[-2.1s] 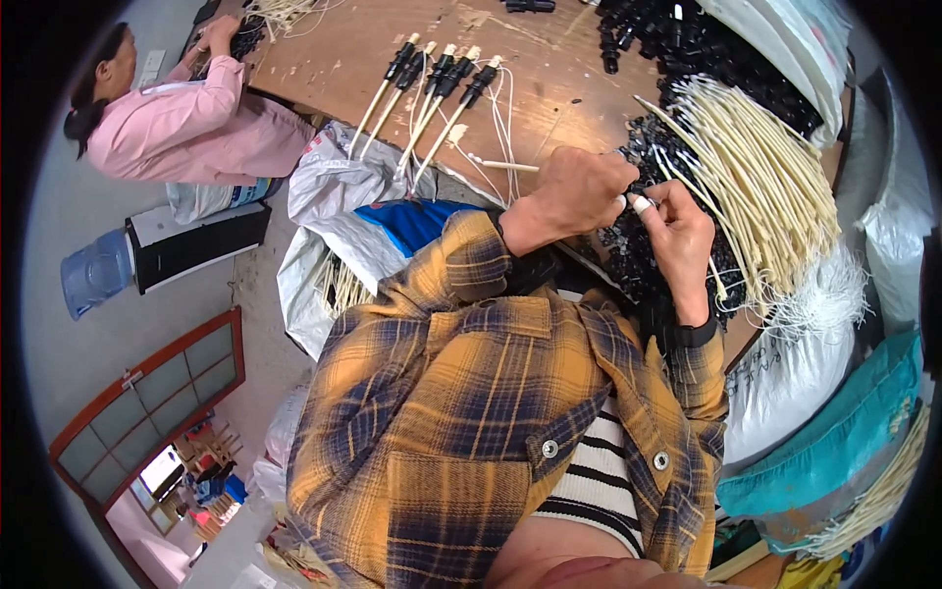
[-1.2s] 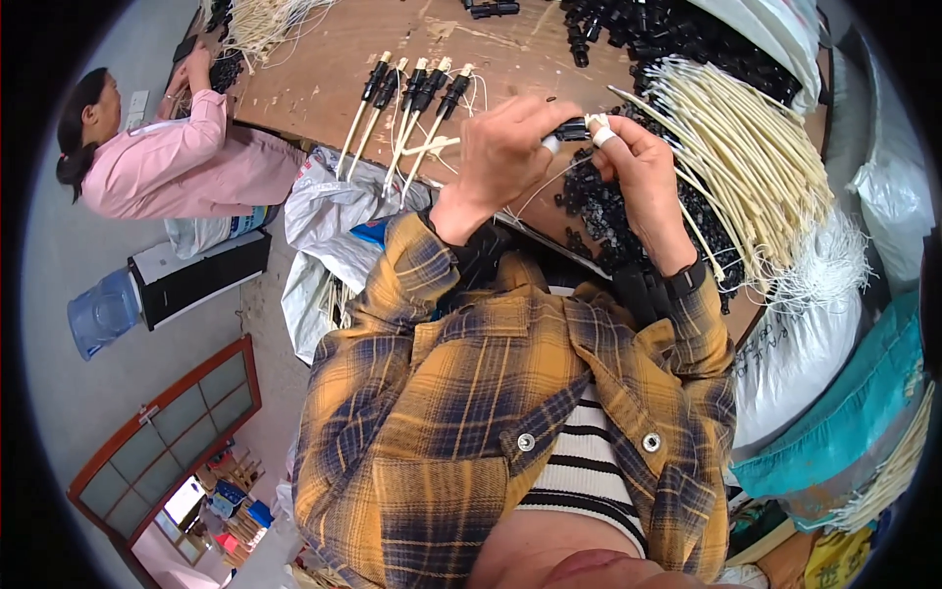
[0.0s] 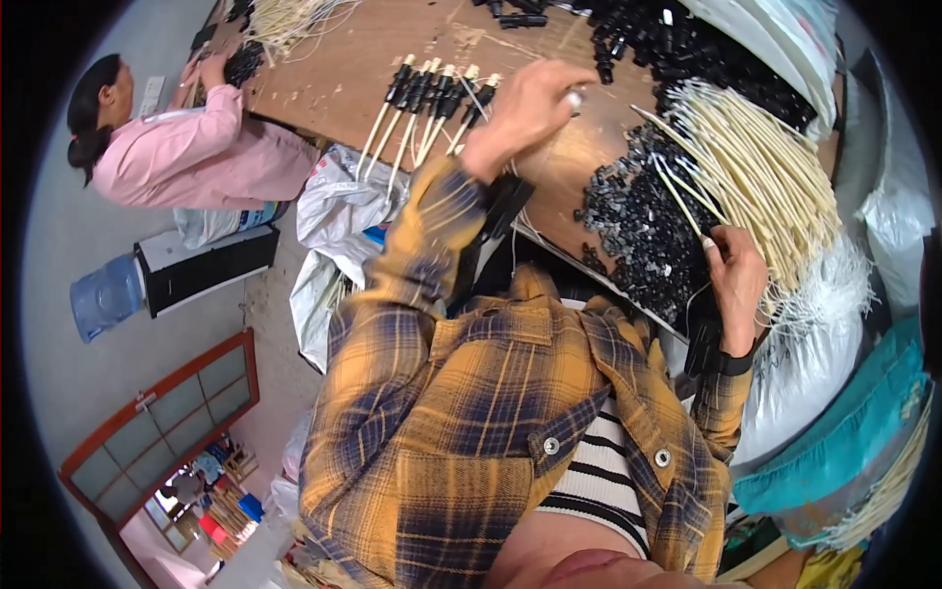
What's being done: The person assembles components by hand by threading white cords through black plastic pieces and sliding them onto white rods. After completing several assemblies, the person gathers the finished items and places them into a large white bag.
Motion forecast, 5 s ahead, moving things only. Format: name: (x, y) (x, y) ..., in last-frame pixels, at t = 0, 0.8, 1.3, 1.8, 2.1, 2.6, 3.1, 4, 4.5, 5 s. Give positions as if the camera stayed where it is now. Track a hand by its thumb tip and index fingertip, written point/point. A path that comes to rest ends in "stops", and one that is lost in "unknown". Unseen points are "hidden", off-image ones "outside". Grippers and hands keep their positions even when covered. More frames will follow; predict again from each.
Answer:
black plastic socket: (605, 68) (613, 132) (629, 170) (583, 143) (625, 177) (628, 189) (635, 196) (654, 210) hidden hidden
cream rod with white cord: (689, 215) (700, 198) (656, 198) (584, 148) (619, 180) (587, 183) (606, 193) (628, 201) (593, 180) (626, 185)
left hand: (573, 94)/(589, 82) (601, 141)/(622, 130) (628, 153)/(643, 160) (600, 166)/(598, 158) (624, 194)/(636, 170) (609, 195)/(637, 177) (623, 210)/(651, 191) (600, 155)/(622, 138) (650, 215)/(678, 212) (639, 195)/(647, 183)
right hand: (712, 242)/(719, 231) (713, 240)/(711, 218) (683, 228)/(670, 197) (722, 233)/(717, 232) (648, 215)/(654, 202) (660, 208)/(661, 204) (648, 216)/(652, 208) (666, 212)/(663, 211) (653, 210)/(645, 200) (657, 202)/(659, 196)

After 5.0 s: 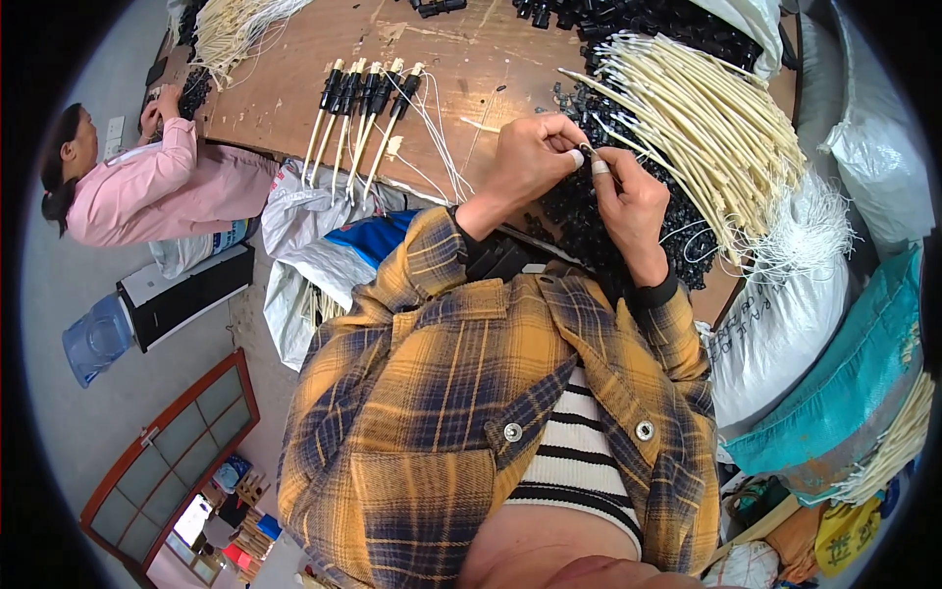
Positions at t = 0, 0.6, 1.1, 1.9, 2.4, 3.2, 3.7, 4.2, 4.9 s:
black plastic socket: hidden (571, 160) (465, 98) (370, 81) stops
cream rod with white cord: (559, 147) (524, 158) (429, 118) (371, 122) stops
black plastic socket: hidden hidden hidden hidden (521, 86) (573, 154) (511, 119) (538, 119) (584, 138)
cream rod with white cord: hidden hidden hidden (656, 156) (619, 130) (529, 158) (534, 112) (554, 111) (601, 128)
left hand: (578, 156)/(585, 143) (564, 167)/(584, 146) (473, 93)/(468, 90) (480, 38)/(477, 29) (517, 99)/(537, 69) (580, 158)/(580, 148) (536, 123)/(536, 130) (532, 115)/(548, 121) (605, 156)/(616, 133)
right hand: (597, 161)/(598, 154) (616, 189)/(592, 157) (623, 132)/(618, 122) (697, 180)/(704, 171) (662, 172)/(662, 163) (623, 164)/(629, 147) (716, 154)/(690, 151) (606, 179)/(611, 131) (599, 170)/(605, 147)

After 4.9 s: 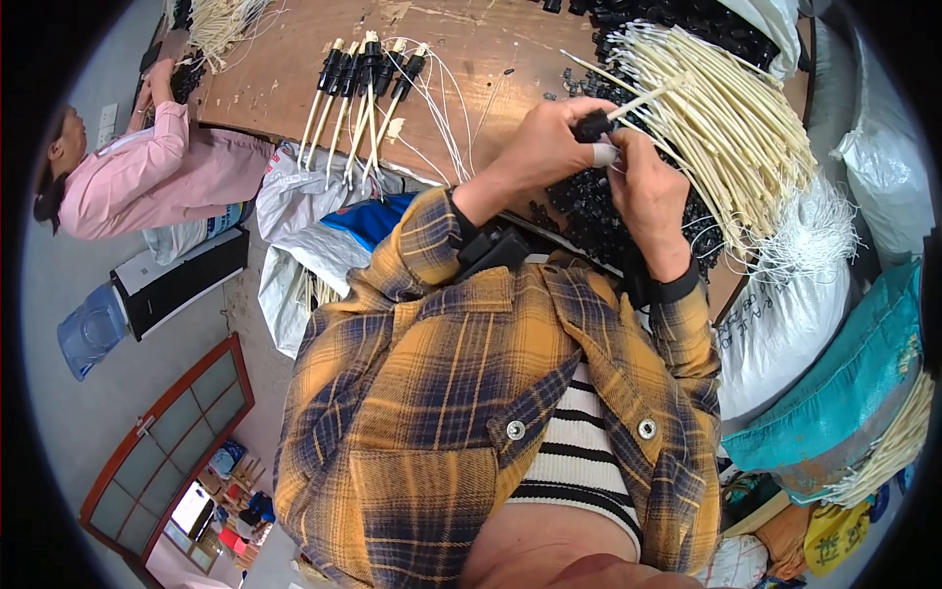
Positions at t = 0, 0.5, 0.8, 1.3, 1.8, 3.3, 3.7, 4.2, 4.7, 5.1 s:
black plastic socket: (593, 127) (566, 129) (579, 143) (581, 151) (588, 178) hidden (600, 153) (578, 153) (381, 60) (344, 70)
cream rod with white cord: (611, 116) (579, 129) (591, 143) (593, 160) (599, 179) (611, 166) (594, 153) (569, 155) (347, 92) (334, 109)
left hand: (615, 146)/(626, 122) (545, 135)/(576, 115) (555, 145)/(585, 129) (576, 159)/(601, 137) (566, 141)/(586, 128) (598, 144)/(601, 135) (586, 164)/(610, 138) (575, 162)/(589, 142) (390, 60)/(385, 42) (381, 97)/(354, 58)
right hand: (607, 160)/(615, 136) (626, 158)/(624, 145) (618, 157)/(617, 146) (601, 166)/(604, 155) (602, 174)/(597, 162) (611, 150)/(607, 147) (635, 170)/(629, 147) (606, 171)/(601, 146) (592, 123)/(589, 99) (561, 173)/(558, 154)

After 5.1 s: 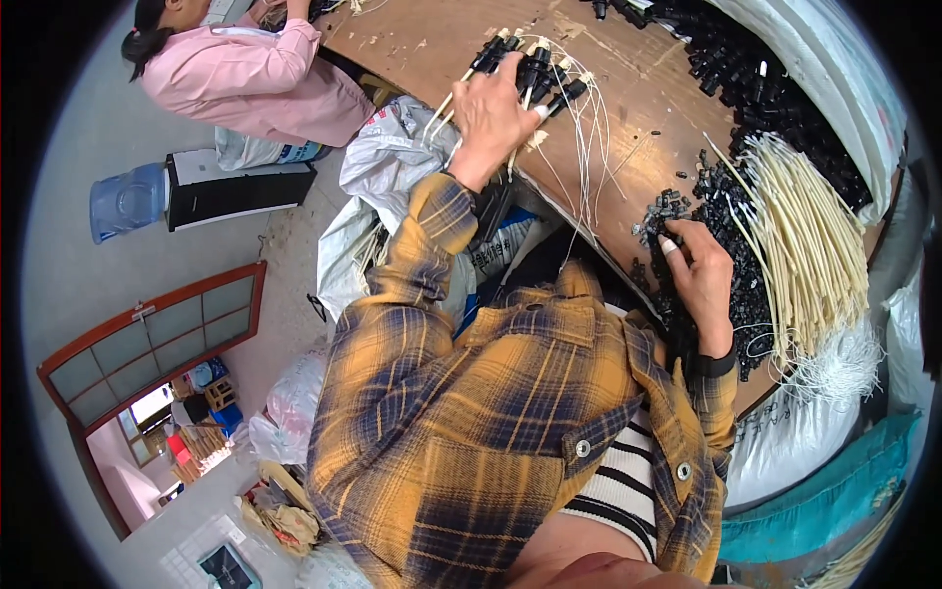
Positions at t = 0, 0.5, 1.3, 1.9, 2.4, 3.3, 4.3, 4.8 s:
handful of black plastic sockets: hidden hidden (714, 64) (732, 134) (723, 136) stops
black plastic socket: hidden hidden hidden (714, 208) (717, 189) (671, 152) (683, 198) (691, 223)
cream rod with white cord: hidden hidden (754, 252) (756, 259) (752, 253) (726, 233) (648, 190) (656, 204)
left hand: (529, 103)/(519, 56) (505, 113)/(508, 83) (718, 52)/(730, 21) (673, 119)/(693, 115) (697, 204)/(713, 199) (670, 157)/(691, 151) (671, 205)/(693, 194) (670, 217)/(697, 218)
right hand: (668, 243)/(673, 225) (660, 252)/(664, 236) (723, 269)/(732, 256) (775, 262)/(778, 252) (777, 261)/(779, 256) (753, 293)/(759, 282) (717, 244)/(719, 236) (704, 244)/(706, 234)

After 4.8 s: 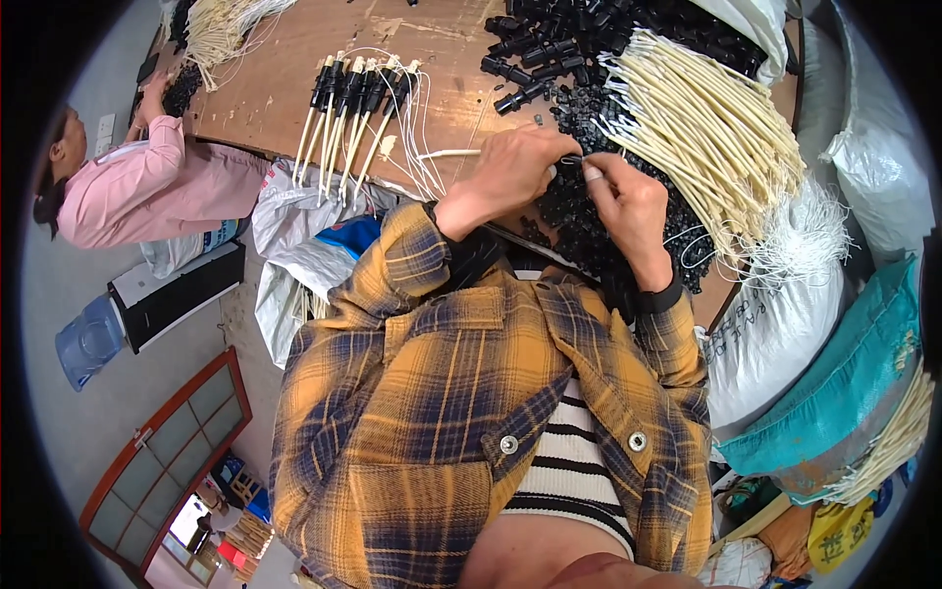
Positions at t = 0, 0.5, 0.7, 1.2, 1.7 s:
black plastic socket: (568, 158) (569, 180) (571, 190) hidden hidden
cream rod with white cord: (523, 155) (528, 175) (539, 193) (546, 165) (545, 167)
left hand: (544, 162)/(574, 150) (561, 177)/(568, 176) (531, 134)/(548, 128) (581, 161)/(587, 150) (580, 163)/(590, 148)

